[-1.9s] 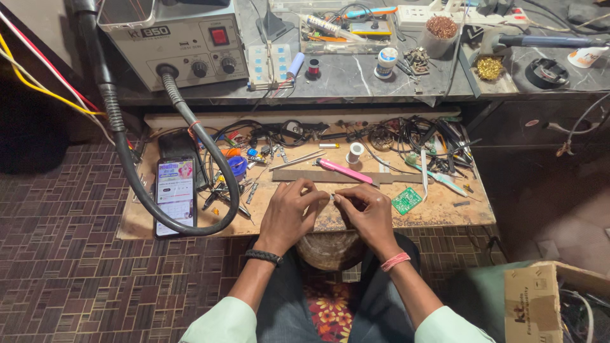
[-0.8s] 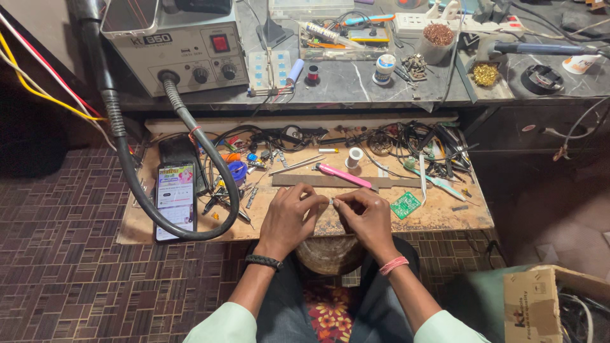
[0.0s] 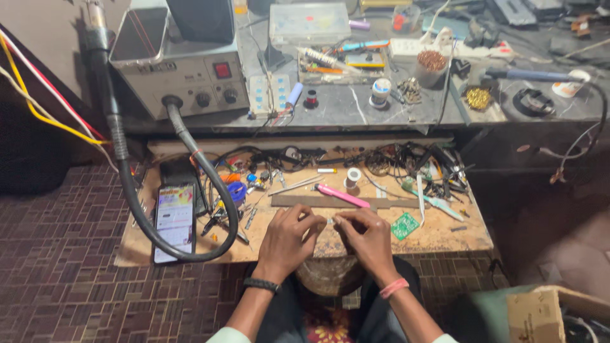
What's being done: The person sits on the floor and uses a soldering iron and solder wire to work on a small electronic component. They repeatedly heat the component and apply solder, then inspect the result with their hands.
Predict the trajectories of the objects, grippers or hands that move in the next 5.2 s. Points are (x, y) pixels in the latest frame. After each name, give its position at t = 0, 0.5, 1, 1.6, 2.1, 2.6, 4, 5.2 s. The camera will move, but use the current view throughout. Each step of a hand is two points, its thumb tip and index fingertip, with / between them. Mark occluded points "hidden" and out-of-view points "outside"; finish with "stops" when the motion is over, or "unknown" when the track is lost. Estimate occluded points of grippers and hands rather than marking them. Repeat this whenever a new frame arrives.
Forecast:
small silver electronic component: (331, 221) (330, 221) (330, 221) (331, 215) (327, 211) (326, 209) (326, 217) (323, 218)
left hand: (317, 229)/(322, 222) (315, 231)/(323, 221) (314, 231)/(323, 221) (319, 223)/(320, 215) (321, 216)/(316, 211) (317, 215)/(312, 209) (317, 223)/(319, 218) (321, 224)/(315, 207)
right hand: (339, 218)/(341, 213) (336, 222)/(339, 217) (336, 223)/(339, 221) (340, 216)/(341, 222) (335, 207)/(339, 205) (337, 206)/(339, 205) (337, 218)/(339, 216) (337, 216)/(338, 214)

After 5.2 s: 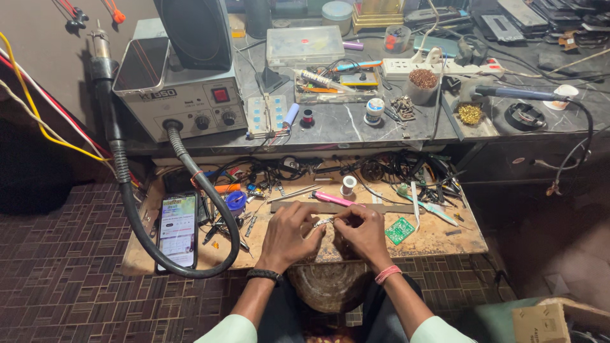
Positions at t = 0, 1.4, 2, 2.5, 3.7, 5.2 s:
left hand: (321, 228)/(316, 212) (318, 224)/(315, 224) (317, 226)/(314, 225) (317, 226)/(314, 226) (319, 225)/(317, 217) (321, 227)/(318, 223)

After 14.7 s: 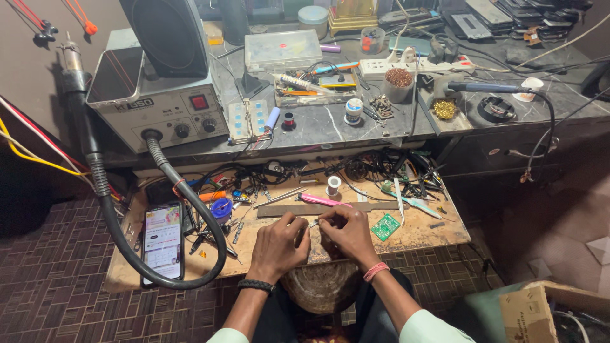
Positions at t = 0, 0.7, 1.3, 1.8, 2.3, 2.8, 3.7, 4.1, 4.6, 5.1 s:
right hand: (321, 222)/(323, 219) (323, 220)/(322, 217) (320, 222)/(319, 220) (319, 222)/(320, 221) (318, 222)/(318, 222) (318, 222)/(318, 222) (318, 217)/(317, 214) (318, 216)/(316, 214) (318, 213)/(316, 211) (314, 218)/(311, 203)

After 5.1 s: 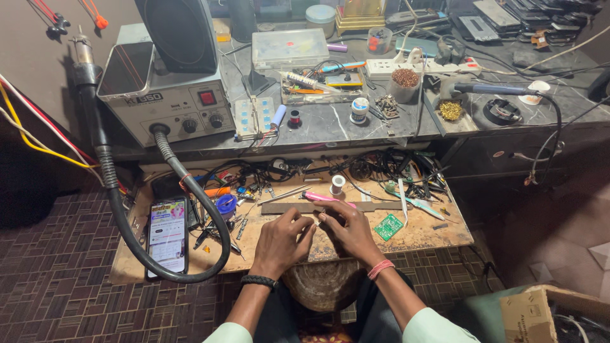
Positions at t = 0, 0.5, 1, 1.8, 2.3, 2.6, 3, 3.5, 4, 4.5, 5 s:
right hand: (321, 217)/(318, 202) (321, 218)/(323, 216) (320, 215)/(323, 215) (324, 213)/(325, 210) stops

